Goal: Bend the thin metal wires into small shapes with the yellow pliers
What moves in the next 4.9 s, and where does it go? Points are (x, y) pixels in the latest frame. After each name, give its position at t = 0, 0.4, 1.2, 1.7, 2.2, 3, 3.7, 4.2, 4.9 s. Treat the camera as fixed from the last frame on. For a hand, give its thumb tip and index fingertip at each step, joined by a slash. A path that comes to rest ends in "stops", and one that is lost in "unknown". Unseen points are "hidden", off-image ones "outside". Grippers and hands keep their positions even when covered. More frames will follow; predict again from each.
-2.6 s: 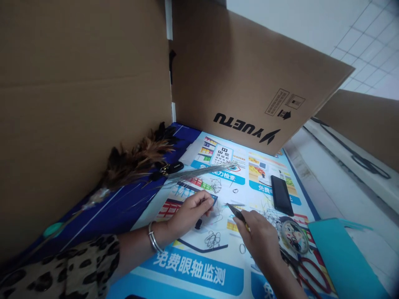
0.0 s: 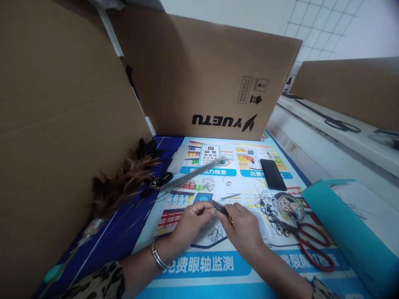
yellow-and-black pliers: (223, 210) (227, 210) (227, 216) (230, 211) (227, 213) (229, 213) (225, 215) (225, 217) (235, 208)
thin bent wire piece: (212, 208) (210, 216) (210, 222) (208, 205) (209, 207) (209, 206) (208, 210) (208, 211) (213, 207)
left hand: (215, 210)/(215, 213) (211, 212)/(209, 216) (208, 219)/(207, 221) (203, 199)/(207, 198) (205, 200)/(208, 199) (204, 199)/(208, 198) (205, 199)/(207, 198) (204, 200)/(207, 199) (210, 206)/(212, 208)
right hand: (222, 213)/(226, 215) (225, 213)/(229, 218) (226, 222)/(236, 229) (229, 215)/(235, 220) (228, 219)/(230, 216) (230, 217)/(231, 213) (228, 220)/(230, 216) (228, 222)/(231, 218) (234, 214)/(237, 214)

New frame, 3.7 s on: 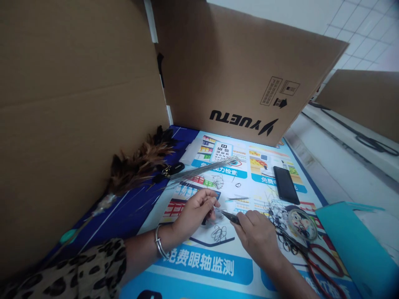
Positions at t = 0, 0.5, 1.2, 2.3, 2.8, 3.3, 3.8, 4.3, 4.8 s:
yellow-and-black pliers: (233, 218) (232, 219) (243, 212) (237, 218) (238, 217) (235, 219) (237, 217) stops
left hand: (216, 197)/(217, 197) (215, 198)/(217, 197) (219, 206)/(220, 207) (217, 201)/(218, 201) (217, 202)/(219, 202) (216, 200)/(218, 201) (221, 204)/(220, 202) (222, 209)/(222, 206) (223, 211)/(222, 215)
right hand: (235, 224)/(237, 219) (235, 225)/(238, 222) (242, 218)/(244, 219) (237, 224)/(238, 219) (238, 222)/(240, 219) (237, 224)/(238, 220) (238, 222)/(240, 220) stops

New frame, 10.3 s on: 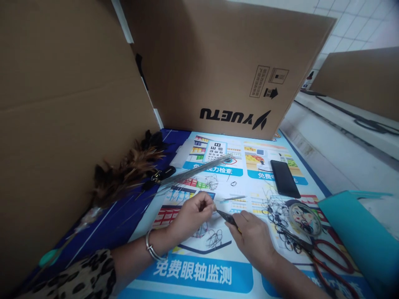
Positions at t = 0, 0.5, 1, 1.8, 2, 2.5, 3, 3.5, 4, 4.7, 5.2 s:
yellow-and-black pliers: (229, 218) (228, 218) (228, 219) (233, 216) (229, 218) (233, 217) (234, 214) (232, 213) (231, 212) (232, 212) (239, 210)
thin bent wire piece: (214, 208) (215, 209) (214, 210) (215, 209) (217, 212) (220, 212) (214, 207) (189, 221) (196, 213) (198, 209) (226, 213)
left hand: (214, 206)/(211, 209) (215, 207)/(212, 210) (215, 207)/(212, 210) (210, 207)/(212, 209) (211, 211)/(215, 214) (219, 210)/(217, 214) (212, 206)/(214, 204) (184, 223)/(183, 219) (195, 212)/(190, 214) (197, 210)/(193, 213) (223, 209)/(224, 211)
right hand: (231, 223)/(234, 224) (231, 223)/(234, 225) (230, 223)/(233, 224) (233, 222)/(236, 223) (231, 223)/(234, 224) (232, 221)/(237, 225) (233, 218)/(238, 223) (232, 219)/(238, 223) (231, 217)/(238, 222) (233, 217)/(238, 220) (239, 216)/(241, 220)

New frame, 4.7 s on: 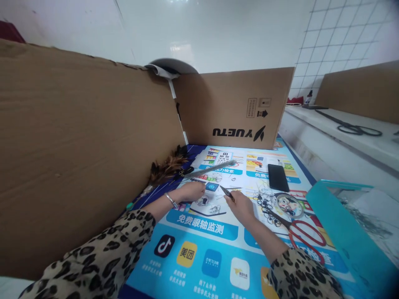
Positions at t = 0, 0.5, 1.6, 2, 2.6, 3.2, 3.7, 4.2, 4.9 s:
yellow-and-black pliers: (228, 194) (232, 191) (234, 189) (236, 188) (236, 188) (238, 187) (232, 192) stops
thin bent wire piece: (206, 192) (222, 192) (225, 190) (225, 190) (225, 194) (225, 196) (222, 193) (214, 187) (215, 189)
left hand: (205, 192)/(202, 194) (220, 188)/(221, 191) (224, 189)/(224, 191) (221, 187)/(222, 190) (222, 189)/(222, 197) (221, 191)/(222, 195) (219, 187)/(218, 189) (210, 182)/(210, 186) (211, 187)/(211, 190)
right hand: (227, 196)/(232, 201) (231, 194)/(234, 199) (232, 193)/(238, 200) (233, 191)/(238, 199) (232, 191)/(232, 195) (234, 190)/(232, 195) (229, 194)/(230, 200) (235, 196)/(239, 192) (235, 194)/(239, 194)

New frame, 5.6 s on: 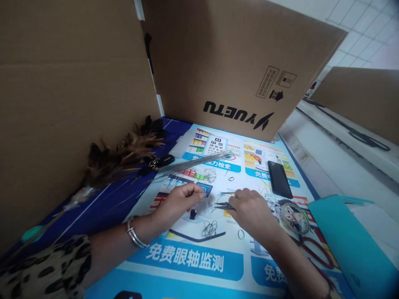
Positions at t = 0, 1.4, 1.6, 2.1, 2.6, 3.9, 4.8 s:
yellow-and-black pliers: (225, 205) (218, 201) (219, 201) (230, 197) (227, 202) (226, 204) (236, 206)
left hand: (205, 194)/(203, 198) (204, 193)/(202, 197) (204, 193)/(202, 198) (207, 205)/(207, 210) (205, 212)/(216, 211) (208, 201)/(208, 204) (209, 202)/(208, 203)
right hand: (228, 209)/(234, 207) (226, 198)/(229, 202) (225, 201)/(229, 202) (232, 201)/(237, 200) (228, 207)/(232, 204) (225, 208)/(226, 202) (235, 210)/(235, 204)

